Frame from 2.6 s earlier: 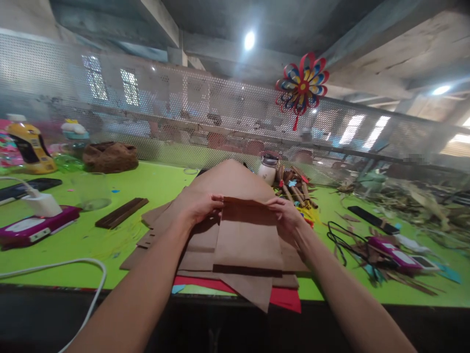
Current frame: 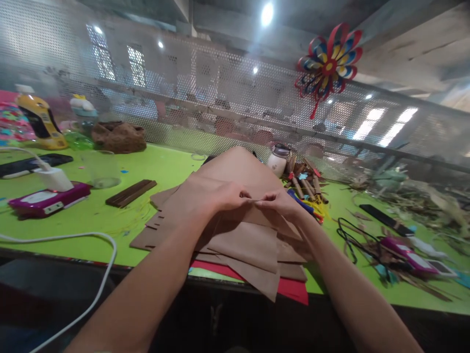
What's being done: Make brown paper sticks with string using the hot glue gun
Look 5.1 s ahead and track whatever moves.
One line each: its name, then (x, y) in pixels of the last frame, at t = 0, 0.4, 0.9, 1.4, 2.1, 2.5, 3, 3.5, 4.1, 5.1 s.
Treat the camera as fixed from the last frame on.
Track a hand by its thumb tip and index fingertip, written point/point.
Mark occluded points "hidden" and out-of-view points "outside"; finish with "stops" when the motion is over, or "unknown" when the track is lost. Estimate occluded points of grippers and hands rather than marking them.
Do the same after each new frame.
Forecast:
folded brown paper piece: (246, 236) (252, 238) (257, 240) (262, 235) (263, 194) (285, 168) (294, 188) (261, 178) (253, 223) (248, 239)
red and black utility knife: hidden hidden hidden hidden hidden hidden (328, 239) (312, 224) (317, 226) (310, 278)
right hand: (257, 205)/(258, 208) (256, 205)/(255, 207) (257, 205)/(260, 209) (270, 201)/(272, 203) (292, 175)/(291, 181) (300, 164)/(297, 168) (257, 194)/(252, 193) (310, 215)/(314, 223) (320, 234)/(316, 225) (329, 294)/(310, 274)

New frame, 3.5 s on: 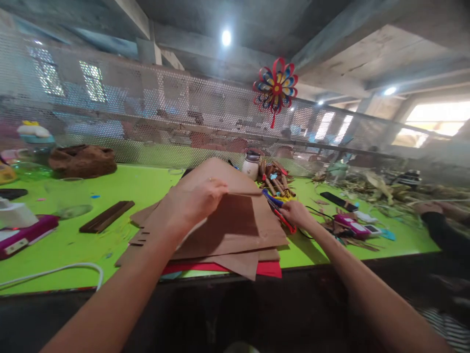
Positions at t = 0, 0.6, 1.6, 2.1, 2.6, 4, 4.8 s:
folded brown paper piece: (234, 184) (233, 224) (230, 238) stops
red and black utility knife: (283, 216) (285, 217) (284, 259) (285, 265) (280, 263) (253, 272) (245, 275)
left hand: (224, 194)/(231, 200) (227, 235)/(222, 241) (244, 249)/(248, 247) (247, 247)/(255, 250) (247, 247)/(254, 249) (246, 246)/(253, 251) (241, 247)/(251, 252)
right hand: (280, 209)/(284, 215) (287, 222)/(285, 216) (296, 266)/(282, 255) (302, 272)/(285, 260) (290, 268)/(273, 257) (264, 280)/(249, 267) (254, 283)/(240, 271)

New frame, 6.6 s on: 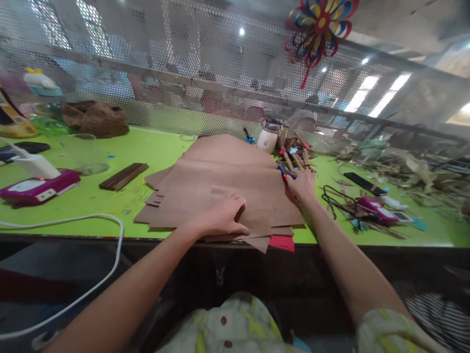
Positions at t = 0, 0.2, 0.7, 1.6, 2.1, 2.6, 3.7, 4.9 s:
folded brown paper piece: (235, 216) (241, 223) (255, 206) (339, 269) (287, 305) (281, 296) hidden hidden
left hand: (249, 234)/(243, 217) (247, 218)/(239, 216) (247, 211)/(245, 203) (276, 247)/(269, 216) (276, 247)/(271, 214) (257, 234)/(269, 217) (247, 204)/(257, 197) (230, 187)/(226, 177)
right hand: (289, 176)/(291, 173) (285, 170)/(284, 171) (269, 204)/(263, 193) (337, 270)/(328, 264) (293, 274)/(276, 253) (291, 263)/(276, 233) (273, 202)/(275, 203) (263, 237)/(255, 225)

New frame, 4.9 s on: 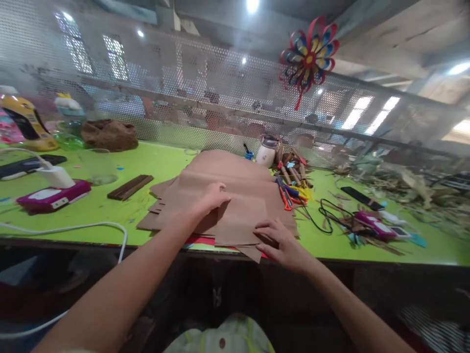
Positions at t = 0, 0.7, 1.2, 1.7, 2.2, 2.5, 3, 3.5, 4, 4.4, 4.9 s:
square brown paper piece: (241, 221) (246, 209) (244, 214) (244, 215) (246, 214) (249, 214) (248, 214) (246, 214) (250, 218) stops
red and black utility knife: (283, 195) (283, 193) (297, 210) (296, 224) (286, 237) (286, 235) (294, 218) (295, 212) (299, 246) (301, 249) (302, 252)
left hand: (229, 199)/(226, 189) (221, 211)/(229, 215) (229, 229)/(221, 231) (230, 226)/(222, 226) (256, 209)/(249, 217) (262, 203)/(249, 217) (260, 205)/(251, 221) (269, 210)/(249, 214) (265, 221)/(268, 221) (265, 226)/(270, 219) (266, 228)/(270, 220)
right hand: (260, 248)/(252, 236) (283, 195)/(282, 194) (304, 218)/(298, 209) (301, 237)/(293, 222) (295, 257)/(280, 231) (299, 258)/(284, 233) (305, 230)/(295, 218) (309, 218)/(294, 213) (307, 256)/(291, 241) (311, 261)/(295, 243) (312, 260)/(297, 245)

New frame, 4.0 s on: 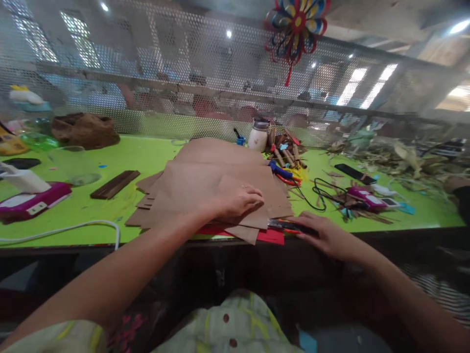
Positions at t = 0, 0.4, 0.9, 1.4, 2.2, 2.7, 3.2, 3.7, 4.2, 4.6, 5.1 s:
red and black utility knife: (290, 227) (291, 230) (293, 232) (292, 233) (276, 234) (272, 232) (278, 234) (271, 239) (258, 239) (239, 257) (264, 167)
left hand: (257, 206)/(261, 205) (258, 211)/(263, 203) (258, 212)/(263, 205) (258, 212)/(263, 205) (258, 212)/(263, 206) (259, 209)/(264, 202) (241, 208)/(245, 205) (242, 210)/(246, 205) (241, 210)/(247, 205) (241, 211)/(246, 205) (237, 209)/(236, 198)
right hand: (299, 235)/(284, 223) (302, 240)/(288, 224) (304, 239)/(289, 226) (303, 241)/(288, 229) (284, 240)/(270, 226) (287, 240)/(273, 226) (291, 242)/(277, 229) (284, 247)/(270, 233) (274, 248)/(260, 234) (264, 266)/(246, 252) (264, 174)/(264, 167)

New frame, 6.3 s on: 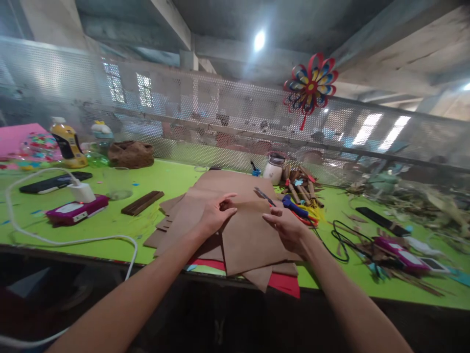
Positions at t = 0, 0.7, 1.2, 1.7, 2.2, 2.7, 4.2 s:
square brown paper piece: (253, 235) (245, 203) (277, 186) (301, 200) (360, 317) (371, 349) hidden
red and black utility knife: (269, 203) (275, 206) (279, 214) (278, 208) stops
stack of brown and red paper sheets: (222, 221) (222, 221) (222, 221) (222, 221) (222, 221) (222, 221) (220, 203)
left hand: (236, 210)/(236, 195) (230, 202)/(237, 203) (252, 248)/(253, 228) (264, 283)/(270, 250) (277, 288)/(276, 250) (280, 281)/(276, 251) (249, 215)/(260, 209)

